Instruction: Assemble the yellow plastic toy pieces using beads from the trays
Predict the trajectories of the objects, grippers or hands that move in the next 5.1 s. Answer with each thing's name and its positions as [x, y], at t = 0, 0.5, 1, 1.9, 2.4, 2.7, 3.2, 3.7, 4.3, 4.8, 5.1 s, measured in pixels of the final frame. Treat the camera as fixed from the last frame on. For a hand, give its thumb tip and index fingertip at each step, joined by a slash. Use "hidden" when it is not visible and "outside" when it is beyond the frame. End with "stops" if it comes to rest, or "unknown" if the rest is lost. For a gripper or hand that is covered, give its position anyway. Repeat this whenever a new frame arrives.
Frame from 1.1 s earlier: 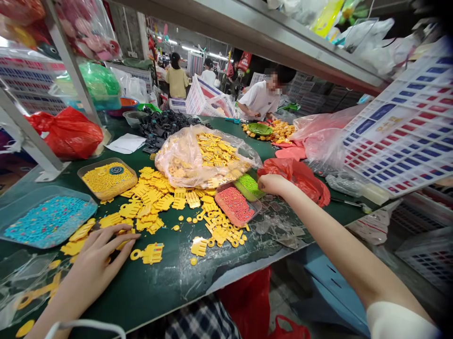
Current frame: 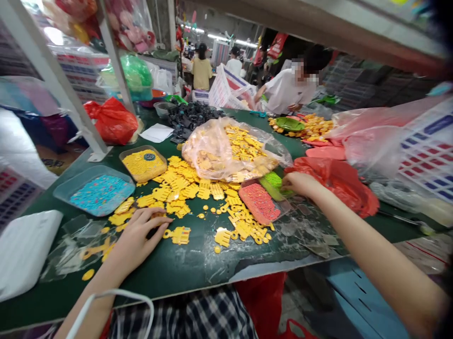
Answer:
left hand: [166, 225]/[171, 223] [174, 235]/[179, 231] [173, 233]/[177, 233] [177, 234]/[179, 229] [176, 234]/[178, 231] [172, 229]/[178, 229] [173, 238]/[180, 241] [176, 242]/[184, 246] [172, 239]/[182, 238] [173, 237]/[182, 240] [176, 240]/[185, 238]
right hand: [277, 180]/[283, 184] [181, 249]/[180, 251] [178, 246]/[178, 248] [181, 242]/[176, 241] [182, 243]/[176, 240] [188, 241]/[183, 232] [241, 239]/[241, 224] [240, 236]/[240, 224] [219, 200]/[217, 193] [251, 218]/[248, 212] [297, 223]/[302, 217]

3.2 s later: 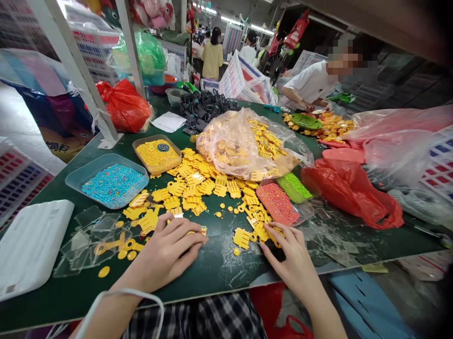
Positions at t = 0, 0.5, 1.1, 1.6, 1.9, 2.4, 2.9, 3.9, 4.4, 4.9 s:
small clear plastic cover: hidden hidden hidden hidden [309, 231] [311, 234] [196, 230] [206, 239] [200, 234] [199, 234]
left hand: [198, 239]/[205, 243] [200, 243]/[209, 248] [195, 240]/[205, 239] [198, 239]/[206, 241] [200, 240]/[208, 239] [204, 240]/[206, 236] [197, 245]/[203, 226] [205, 257]/[203, 221] [199, 244]/[198, 218] [199, 246]/[201, 219]
right hand: [263, 242]/[262, 226] [262, 239]/[261, 225] [239, 198]/[235, 191] [279, 222]/[274, 215] [322, 229]/[326, 222] [323, 231]/[318, 230] [197, 232]/[203, 233] [211, 233]/[206, 237] [205, 243]/[203, 225] [205, 240]/[203, 230]

